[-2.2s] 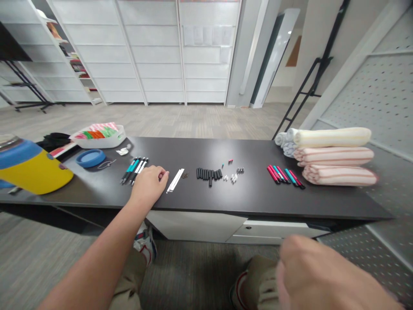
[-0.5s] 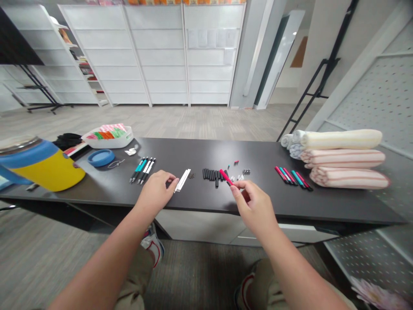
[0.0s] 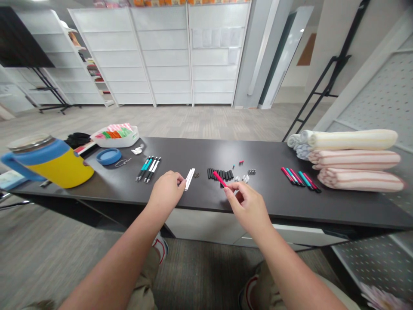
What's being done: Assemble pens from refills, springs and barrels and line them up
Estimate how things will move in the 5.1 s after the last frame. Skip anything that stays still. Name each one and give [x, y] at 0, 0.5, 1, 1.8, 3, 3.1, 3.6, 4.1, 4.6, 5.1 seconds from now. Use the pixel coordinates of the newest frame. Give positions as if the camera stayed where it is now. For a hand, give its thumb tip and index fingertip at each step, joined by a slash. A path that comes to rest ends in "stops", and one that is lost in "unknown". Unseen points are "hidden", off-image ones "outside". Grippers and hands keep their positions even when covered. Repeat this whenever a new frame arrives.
red pen barrel: [220, 179] [224, 181] [225, 180] [237, 173] [224, 188] [224, 188] [215, 191] [211, 189] [211, 192] [210, 192]
white pen refill: [189, 176] [188, 174] [187, 167] [183, 170] [182, 171] [182, 171] stops
left hand: [183, 181]/[183, 185] [181, 178]/[179, 183] [179, 172]/[179, 171] [176, 174]/[178, 173] [176, 173]/[175, 174] [176, 174]/[175, 175] [205, 195]/[206, 187] [208, 189]/[205, 186] [206, 185]/[205, 184] [208, 185]/[207, 184]
right hand: [227, 189]/[226, 192] [229, 190]/[228, 194] [229, 190]/[228, 192] [234, 185]/[233, 186] [228, 195]/[229, 192] [228, 195]/[228, 193] [222, 198]/[220, 195] [247, 182]/[248, 180] [246, 182]/[248, 183] [243, 179]/[243, 180]

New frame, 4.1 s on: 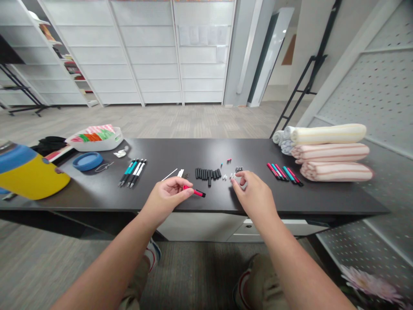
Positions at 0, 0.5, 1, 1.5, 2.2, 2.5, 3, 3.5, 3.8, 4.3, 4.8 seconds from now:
small white clicker part: hidden hidden hidden hidden hidden hidden [224, 181] [214, 189] [211, 189] [205, 190] [203, 192]
left hand: [194, 190]/[191, 188] [192, 187]/[192, 185] [194, 187]/[194, 186] [194, 188]/[194, 187] [194, 188]/[194, 187] [194, 187]/[194, 187] [189, 181]/[191, 183] [201, 194]/[205, 193] [207, 195]/[207, 193] [201, 194]/[202, 198] [199, 196]/[201, 198]
right hand: [234, 180]/[235, 178] [234, 180]/[235, 181] [230, 177]/[231, 178] [230, 176]/[230, 177] [229, 178]/[230, 178] [228, 179]/[229, 180] [225, 183]/[227, 183] [215, 192]/[213, 192] [212, 193]/[210, 196] [210, 193]/[205, 194] [208, 196]/[201, 191]

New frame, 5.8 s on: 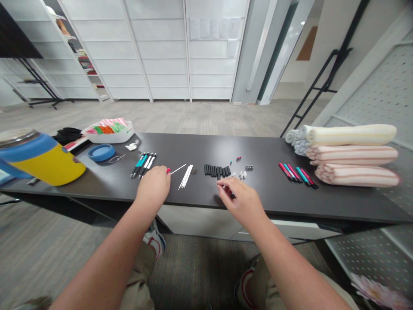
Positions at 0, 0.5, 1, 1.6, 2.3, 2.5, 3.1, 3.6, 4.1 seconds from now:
red pen barrel: [168, 171] [201, 181] [209, 184] [209, 185] [209, 187] [209, 187] [215, 191] stops
white pen refill: [177, 170] [222, 179] [222, 184] [218, 187] [228, 185] [228, 185] [226, 189] stops
left hand: [168, 173]/[166, 177] [208, 182]/[207, 188] [211, 187]/[214, 188] [211, 191]/[210, 193] [212, 188]/[214, 192] [214, 191]/[216, 190] [216, 194]/[216, 196] stops
right hand: [221, 188]/[217, 187] [219, 186]/[215, 179] [227, 186]/[219, 178] [224, 191]/[215, 183] [227, 185]/[227, 183] [228, 186]/[227, 187] [224, 190]/[220, 191] stops

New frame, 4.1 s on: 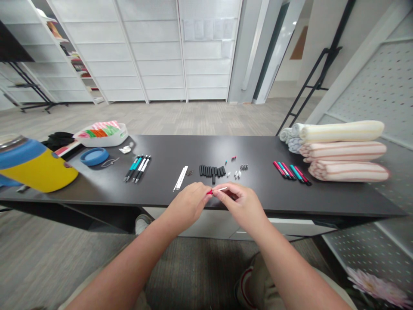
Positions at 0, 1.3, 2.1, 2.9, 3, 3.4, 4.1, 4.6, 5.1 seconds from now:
red pen barrel: [209, 192] hidden hidden [176, 180] stops
white pen refill: [219, 189] hidden [177, 162] [185, 172] [188, 173] [185, 171] stops
right hand: [215, 191]/[212, 193] [195, 184]/[196, 172] [191, 178]/[195, 176] [194, 184]/[198, 180] [194, 186]/[197, 181] [192, 187]/[195, 181] [189, 189]/[191, 179] [191, 188]/[190, 183] [192, 188]/[191, 185]

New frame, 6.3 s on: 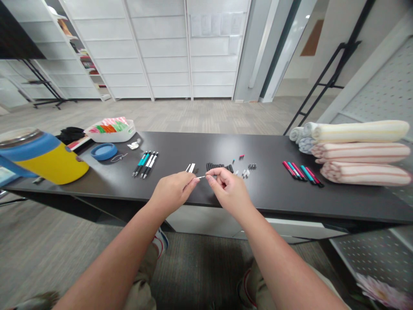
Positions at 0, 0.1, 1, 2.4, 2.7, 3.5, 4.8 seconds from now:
red pen barrel: hidden hidden [177, 176] [192, 177] [193, 179] [201, 184] [202, 183]
white pen refill: [200, 177] [199, 178] [187, 163] [198, 176] [199, 177] hidden hidden
small metal spring: [205, 177] [203, 177] [190, 160] [203, 175] [202, 177] hidden hidden
black pen grip: hidden hidden [208, 168] [211, 174] [210, 176] [206, 184] [208, 183]
left hand: [196, 181]/[192, 186] [197, 183]/[193, 186] [186, 169]/[188, 176] [194, 180]/[194, 180] [195, 181]/[196, 180] [201, 188]/[205, 183] [202, 187]/[206, 182]
right hand: [209, 178]/[207, 177] [207, 180]/[206, 179] [208, 179]/[207, 170] [219, 176]/[216, 174] [217, 178]/[213, 176] [210, 183]/[209, 188] [212, 180]/[215, 191]

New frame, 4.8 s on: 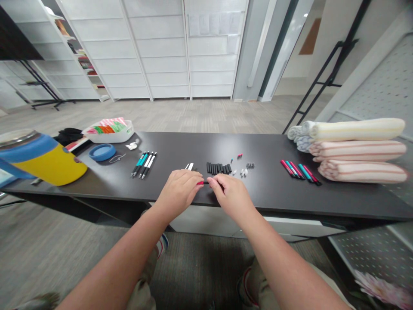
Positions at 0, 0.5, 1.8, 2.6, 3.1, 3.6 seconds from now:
black pen grip: [206, 183] [206, 182] [205, 183] [203, 174] [205, 177] [207, 180]
right hand: [210, 180]/[213, 190] [209, 180]/[213, 190] [208, 183]/[210, 191] [219, 177]/[224, 179] [221, 176]/[223, 168] [214, 184]/[216, 177]

